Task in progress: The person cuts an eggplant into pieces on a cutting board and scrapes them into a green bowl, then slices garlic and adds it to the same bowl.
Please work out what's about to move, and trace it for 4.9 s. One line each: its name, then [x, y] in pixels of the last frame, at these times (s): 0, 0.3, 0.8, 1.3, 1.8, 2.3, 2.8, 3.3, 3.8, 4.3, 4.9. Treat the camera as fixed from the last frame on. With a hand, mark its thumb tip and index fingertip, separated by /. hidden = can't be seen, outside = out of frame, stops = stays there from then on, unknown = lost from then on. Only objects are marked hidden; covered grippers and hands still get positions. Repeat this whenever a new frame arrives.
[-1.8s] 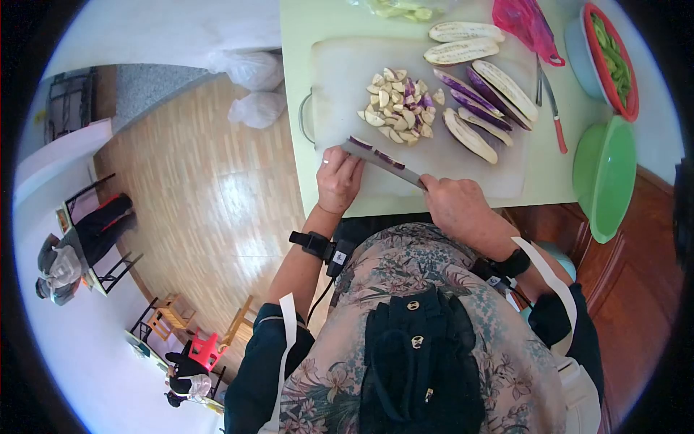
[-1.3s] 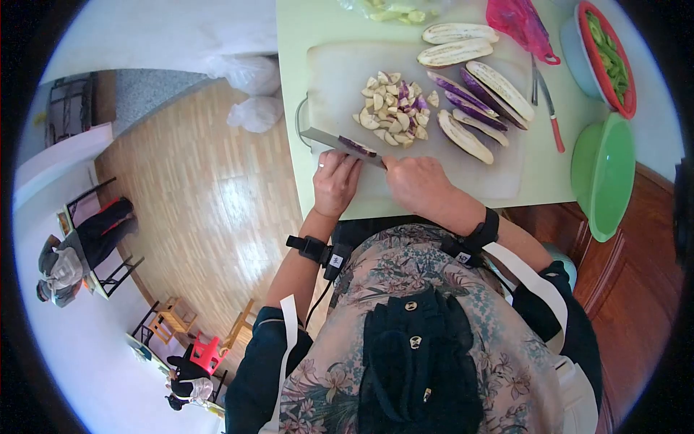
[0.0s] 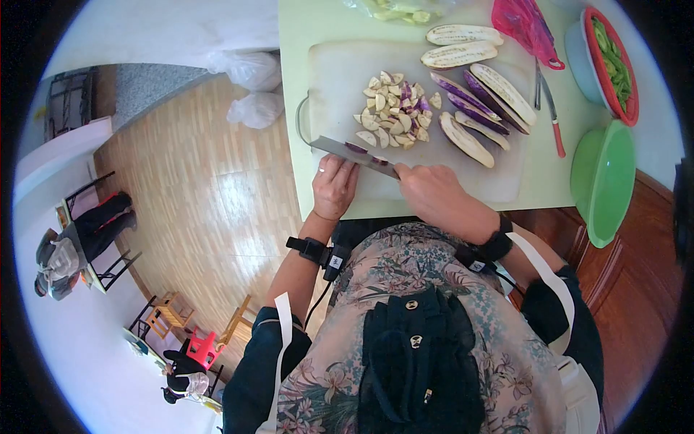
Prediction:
cleaver with wooden handle: [356, 155] [345, 145] [370, 164] [372, 165] [339, 150] [363, 157] [370, 167] [366, 165] [359, 141] [372, 164] [371, 166]
right hand: [409, 184]/[407, 176] [391, 171]/[392, 165] [420, 191]/[421, 183] [423, 192]/[422, 183] [392, 178]/[394, 174] [411, 185]/[412, 178] [420, 196]/[422, 187] [419, 191]/[418, 183] [403, 172]/[403, 167] [419, 193]/[419, 187] [418, 193]/[419, 186]

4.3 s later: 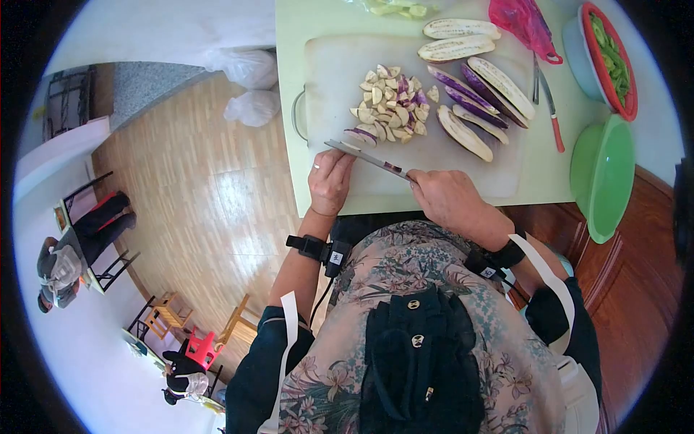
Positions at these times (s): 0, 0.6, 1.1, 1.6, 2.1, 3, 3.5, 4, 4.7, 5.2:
cleaver with wooden handle: [369, 158] [368, 159] [349, 137] [411, 116] [392, 116] [474, 150] [454, 165] [447, 154] [410, 127] [425, 126]
pile of chopped eggplant: [391, 104] [391, 104] [391, 104] [391, 104] [391, 104] [391, 104] [383, 109] [393, 115] [398, 106] [412, 102]
left hand: [348, 161]/[351, 155] [345, 162]/[352, 153] [353, 155]/[355, 153] [311, 101]/[358, 93] [316, 108]/[366, 98] [426, 131]/[440, 96] [415, 138]/[413, 110] [398, 124]/[387, 83] [416, 135]/[397, 99] [430, 131]/[421, 99]
right hand: [417, 187]/[417, 181] [417, 187]/[417, 180] [398, 171]/[404, 170] [435, 160]/[433, 174] [416, 154]/[411, 163] [469, 197]/[469, 199] [457, 207]/[456, 213] [449, 191]/[445, 200] [401, 166]/[399, 172] [415, 167]/[411, 172]

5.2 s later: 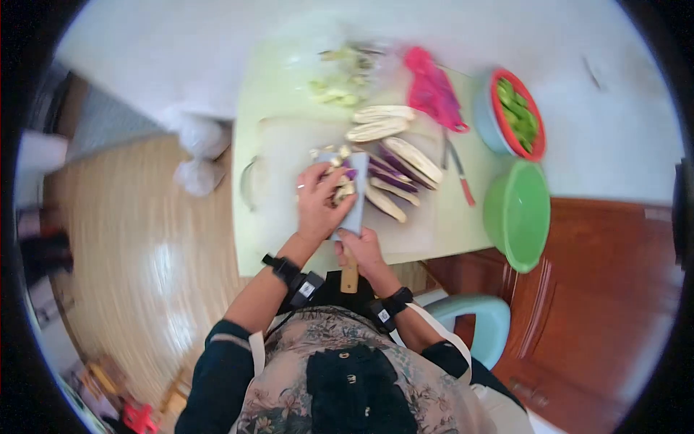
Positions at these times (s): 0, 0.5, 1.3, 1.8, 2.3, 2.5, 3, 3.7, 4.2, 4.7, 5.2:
cleaver with wooden handle: [347, 195] [471, 201] [543, 214] [451, 198] [376, 205] [356, 203] [326, 208] [419, 189] [548, 231] [557, 234] [521, 207]
pile of chopped eggplant: [337, 177] [460, 179] [514, 206] stops
left hand: [350, 198]/[344, 172] [485, 206]/[497, 181] [520, 189]/[519, 184] [365, 188]/[366, 172] [321, 203]/[325, 190] [308, 212]/[304, 189] [319, 206]/[302, 179] [420, 192]/[424, 164] [555, 216]/[561, 204] [543, 182]/[539, 178] [415, 222]/[423, 212]
right hand: [339, 230]/[336, 235] [454, 231]/[449, 235] [536, 231]/[531, 231] [461, 236]/[458, 237] [387, 242]/[386, 247] [366, 238]/[366, 242] [336, 239]/[335, 243] [408, 235]/[405, 242] [532, 250]/[526, 252] [541, 250]/[537, 252] [510, 239]/[506, 242]

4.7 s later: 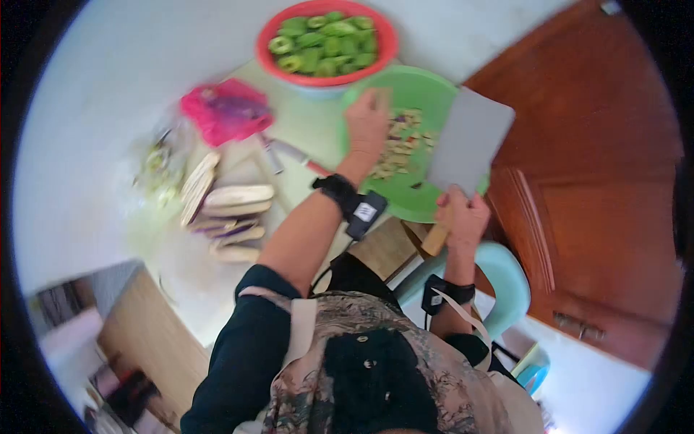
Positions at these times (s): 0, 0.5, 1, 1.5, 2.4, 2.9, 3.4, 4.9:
cleaver with wooden handle: [470, 143] [354, 161] [276, 205] [221, 257] [197, 267] [200, 272] [191, 270] [189, 269]
purple eggplant half: [236, 253] [218, 257] [209, 270] [188, 295] [180, 288] [181, 280] stops
left hand: [386, 93]/[382, 92] [262, 254]/[258, 244] [245, 280]/[241, 273] [212, 301]/[202, 299] [204, 279]/[196, 269] stops
right hand: [451, 185]/[448, 189] [365, 213]/[365, 217] [298, 253]/[301, 260] [248, 282]/[253, 282] [224, 278]/[221, 271] [229, 279]/[227, 275] [223, 278]/[216, 270] [221, 275]/[219, 271]

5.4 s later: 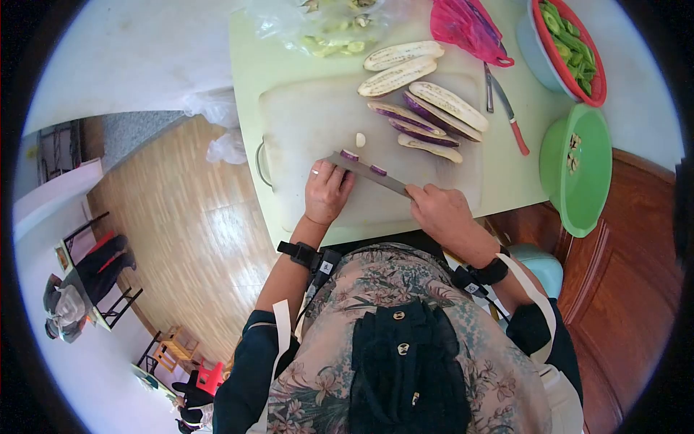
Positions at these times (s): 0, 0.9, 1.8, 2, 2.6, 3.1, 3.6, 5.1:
cleaver with wooden handle: [369, 174] [350, 153] [341, 163] [335, 153] [368, 181] [336, 161] [361, 181] [357, 182]
left hand: [348, 175]/[347, 164] [348, 175]/[345, 163] [346, 177]/[345, 167] [348, 176]/[345, 166] [345, 178]/[343, 170] [346, 177]/[343, 169] [343, 179]/[343, 171] [340, 183]/[340, 176]
right hand: [416, 204]/[418, 196] [393, 182]/[388, 171] [392, 196]/[390, 189] [383, 186]/[382, 178] [412, 214]/[410, 202] [385, 193]/[383, 185] [405, 213]/[402, 199] [405, 216]/[404, 207]

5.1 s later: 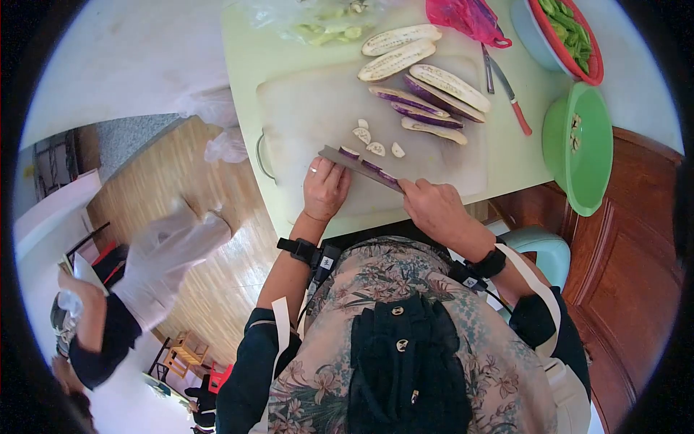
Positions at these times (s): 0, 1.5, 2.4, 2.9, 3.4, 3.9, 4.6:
cleaver with wooden handle: [362, 168] [326, 150] [358, 175] [346, 149] [359, 175] [345, 147] [355, 175]
left hand: [344, 171]/[344, 163] [343, 171]/[343, 162] [342, 173]/[342, 167] [341, 173]/[341, 165] [340, 176]/[338, 168] [338, 177]/[335, 170] [336, 182]/[336, 172]
right hand: [414, 200]/[412, 191] [375, 181]/[375, 175] [408, 207]/[406, 199] [389, 183]/[390, 179] [402, 206]/[401, 194] [381, 178]/[386, 173] [396, 205]/[394, 194]

